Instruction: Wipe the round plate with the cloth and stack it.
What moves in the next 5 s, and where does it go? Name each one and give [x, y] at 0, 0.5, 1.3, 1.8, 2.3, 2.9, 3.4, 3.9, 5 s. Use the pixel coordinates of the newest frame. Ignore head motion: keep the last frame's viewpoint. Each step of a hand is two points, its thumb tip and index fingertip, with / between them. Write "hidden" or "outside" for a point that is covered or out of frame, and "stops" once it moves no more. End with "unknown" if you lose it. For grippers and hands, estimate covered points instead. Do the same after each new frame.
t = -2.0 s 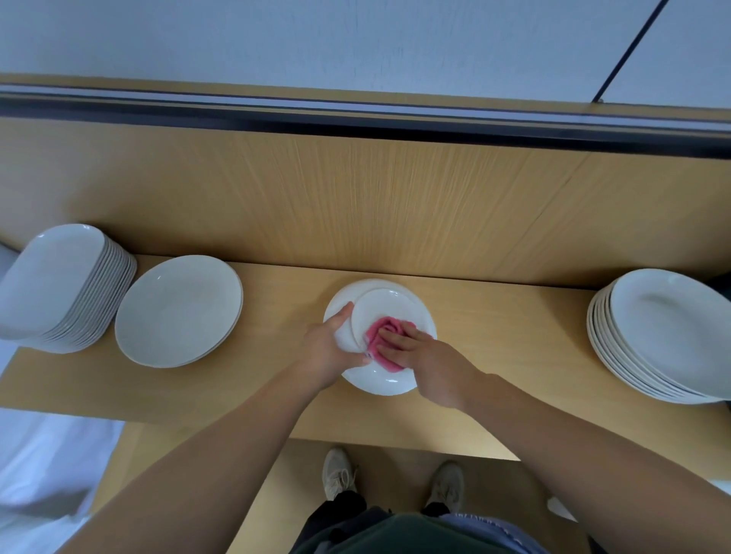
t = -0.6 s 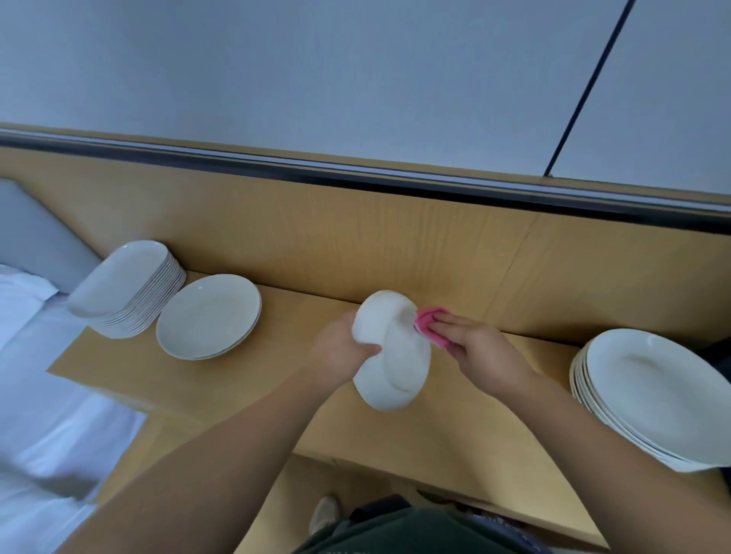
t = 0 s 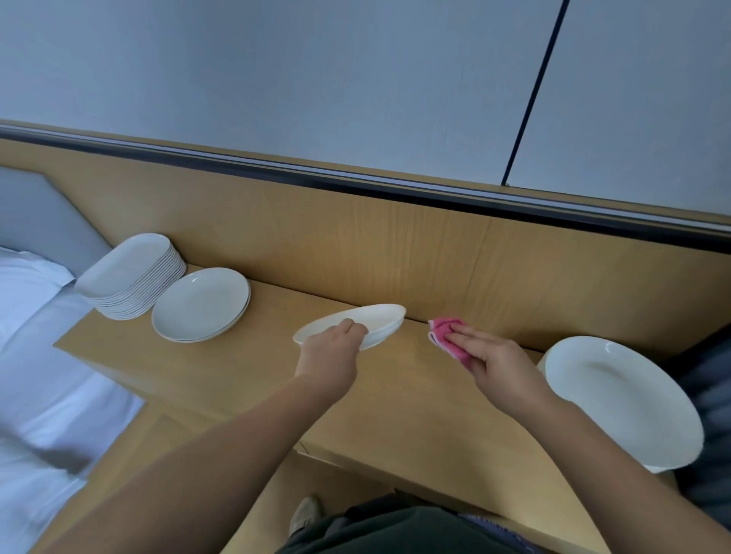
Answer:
pink cloth: [449, 337] [368, 335] [261, 309] [256, 307] [293, 306] [525, 353] [631, 393] [633, 395] [509, 341]
round white plate: [351, 327] [273, 313] [200, 308] [208, 307] [198, 306] stops
round white plate: [624, 401] [624, 401] [624, 401] [624, 401] [624, 401] [624, 401] [624, 401] [602, 402] [463, 372]
left hand: [349, 340]/[363, 325] [254, 345]/[267, 340] [168, 328]/[186, 321] [183, 335]/[203, 329] [226, 317]/[235, 312] [453, 336]/[454, 334] [558, 358]/[543, 344] [539, 360]/[538, 347] [411, 334]/[425, 319]
right hand: [464, 356]/[441, 330] [387, 349]/[363, 330] [278, 320]/[257, 304] [271, 318]/[250, 302] [306, 322]/[287, 302] [524, 373]/[512, 343] [640, 421]/[624, 380] [643, 422]/[626, 380] [517, 365]/[501, 333]

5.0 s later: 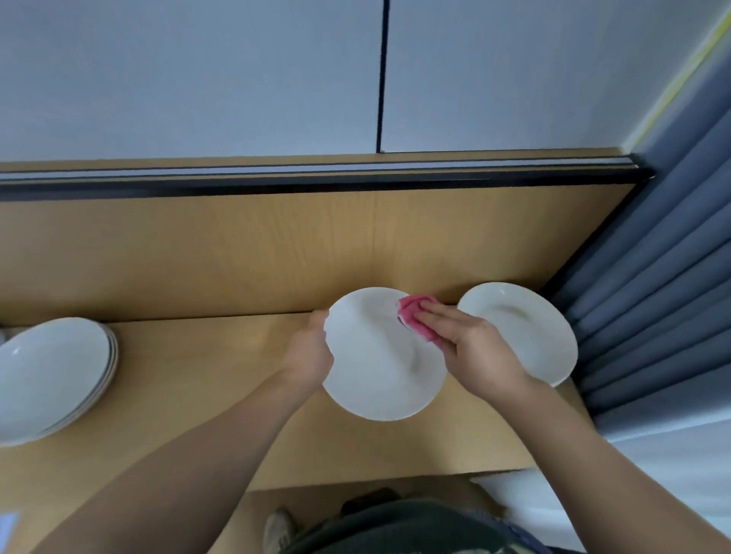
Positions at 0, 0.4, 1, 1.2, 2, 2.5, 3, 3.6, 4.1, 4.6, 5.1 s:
pink cloth: [418, 315] [310, 347] [279, 349] [272, 346] [254, 400] [270, 426] [265, 356] [304, 371] [295, 426] [303, 408] [344, 372]
round white plate: [384, 354] [302, 386] [296, 391] [294, 392] [296, 389] [294, 391] [298, 393] [293, 392] [296, 390] [290, 389] [290, 387]
left hand: [322, 336]/[332, 314] [231, 378]/[241, 356] [230, 380]/[229, 359] [233, 396]/[223, 358] [235, 425]/[226, 365] [234, 428]/[230, 359] [235, 436]/[239, 403] [242, 428]/[251, 405] [241, 428]/[252, 409] [254, 450]/[260, 412] [300, 436]/[314, 410]
right hand: [431, 336]/[408, 311] [333, 366]/[305, 344] [308, 360]/[279, 354] [292, 358]/[267, 334] [248, 432]/[232, 408] [284, 432]/[255, 432] [278, 368]/[254, 368] [295, 396]/[291, 368] [295, 466]/[281, 433] [324, 408]/[282, 404] [365, 372]/[324, 363]

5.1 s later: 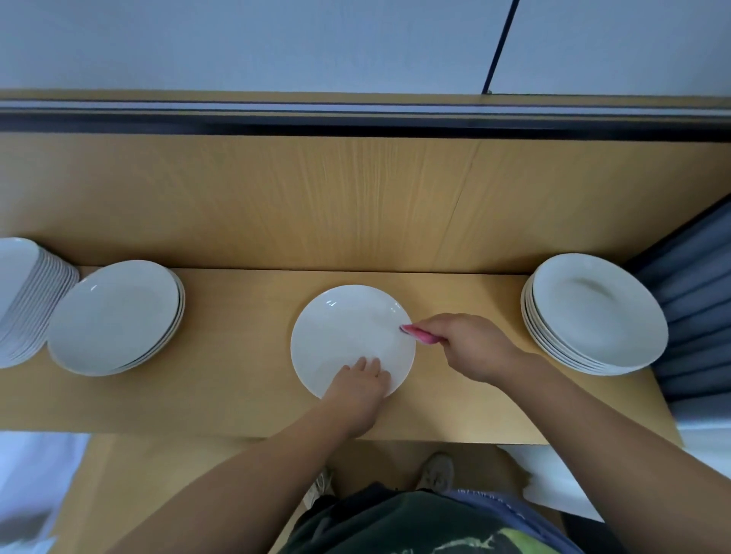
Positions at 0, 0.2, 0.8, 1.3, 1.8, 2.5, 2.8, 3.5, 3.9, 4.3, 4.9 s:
pink cloth: [421, 334] [424, 326] [435, 268] [444, 257] [386, 248] [272, 267] [300, 267] [310, 284] [346, 302] [335, 292] [365, 308]
round white plate: [353, 343] [352, 339] [381, 305] [406, 311] [332, 304] [290, 318] [291, 318] [301, 331] [302, 335] [311, 335] [311, 327]
left hand: [371, 391]/[383, 367] [362, 391]/[383, 361] [363, 316]/[373, 294] [401, 307]/[393, 286] [310, 273]/[308, 241] [271, 331]/[263, 279] [270, 335]/[261, 284] [285, 354]/[271, 294] [290, 360]/[275, 295] [288, 350]/[276, 300] [291, 348]/[276, 304]
right hand: [443, 336]/[401, 323] [447, 329]/[405, 315] [463, 273]/[419, 255] [471, 267]/[431, 246] [414, 251]/[374, 238] [302, 278]/[262, 255] [325, 280]/[292, 254] [333, 290]/[295, 278] [354, 314]/[340, 293] [349, 300]/[321, 286] [377, 332]/[356, 302]

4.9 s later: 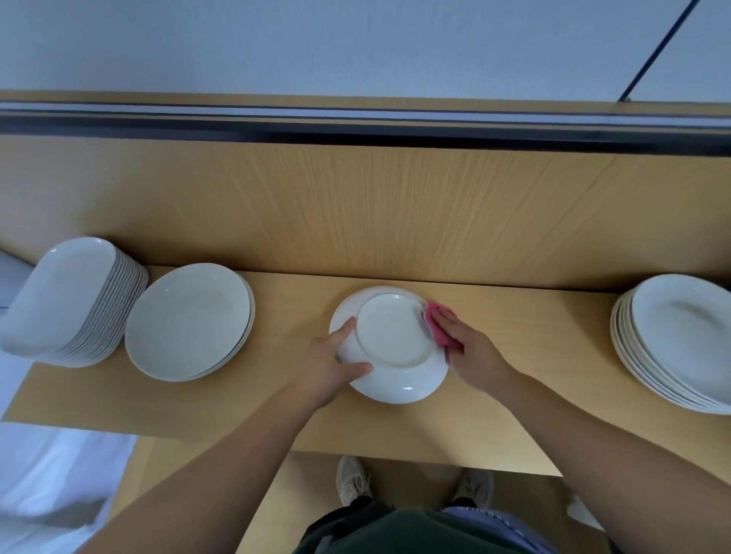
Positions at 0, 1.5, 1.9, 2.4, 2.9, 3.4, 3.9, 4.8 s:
pink cloth: [440, 323] [408, 345] [419, 310] [449, 314] [527, 289] [567, 295] [440, 308] [310, 323]
round white plate: [389, 343] [392, 335] [394, 333] [400, 325] [433, 307] [404, 308] [300, 295] [220, 309]
left hand: [371, 364]/[351, 316] [381, 357]/[360, 307] [382, 356]/[364, 304] [394, 347]/[376, 293] [472, 323]/[455, 271] [454, 348]/[463, 326] [296, 377]/[312, 357] [174, 386]/[193, 368]
right hand: [453, 350]/[430, 316] [419, 364]/[396, 349] [433, 321]/[407, 310] [471, 327]/[435, 315] [547, 310]/[522, 286] [584, 317]/[562, 291] [460, 326]/[432, 305] [336, 341]/[304, 324]

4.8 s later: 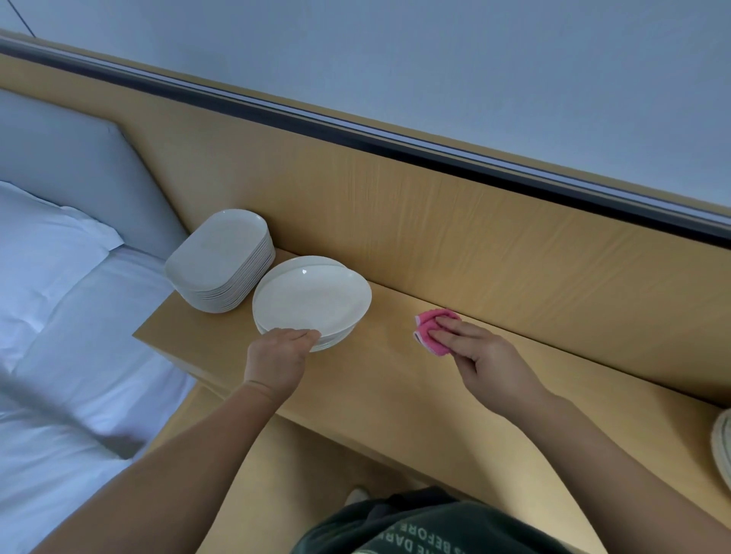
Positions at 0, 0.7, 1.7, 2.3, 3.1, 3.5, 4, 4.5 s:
pink cloth: [435, 330] [437, 330] outside outside outside [706, 379] [576, 363] [518, 353]
round white plate: [313, 302] [303, 298] hidden hidden [282, 298] stops
round white plate: outside outside outside outside [724, 445] [563, 403] [511, 394] [511, 394]
left hand: [297, 349]/[312, 340] [319, 350]/[319, 346] outside outside [653, 385]/[657, 377] [509, 365]/[513, 352] [463, 357]/[460, 342] [471, 412]/[466, 344]
right hand: [453, 354]/[431, 329] [455, 352]/[432, 329] outside outside outside [718, 397]/[689, 362] [587, 388]/[568, 357] [517, 373]/[508, 339]

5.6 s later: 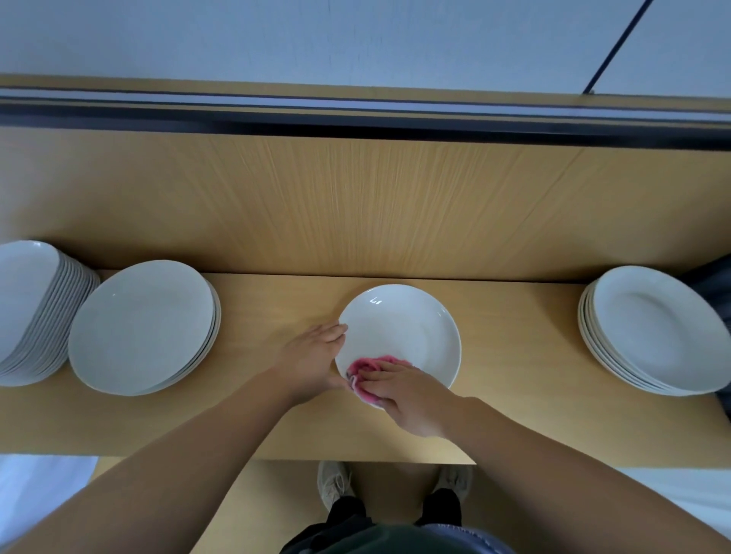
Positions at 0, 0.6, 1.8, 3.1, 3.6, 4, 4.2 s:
pink cloth: [372, 378] [382, 313] [405, 392] [501, 328] [523, 274] [497, 264] [446, 264]
round white plate: [399, 346] [399, 347] [397, 348] [426, 347] [527, 371] [466, 355] [417, 349]
left hand: [362, 378]/[349, 320] [364, 381]/[360, 338] [356, 383]/[344, 369] [400, 380]/[415, 358] [461, 329]/[449, 335] [412, 295]/[408, 293] [364, 310]/[359, 268]
right hand: [373, 391]/[352, 388] [409, 316]/[379, 326] [431, 409]/[409, 411] [516, 336]/[483, 326] [540, 283]/[513, 271] [513, 275]/[484, 261] [457, 273]/[433, 264]

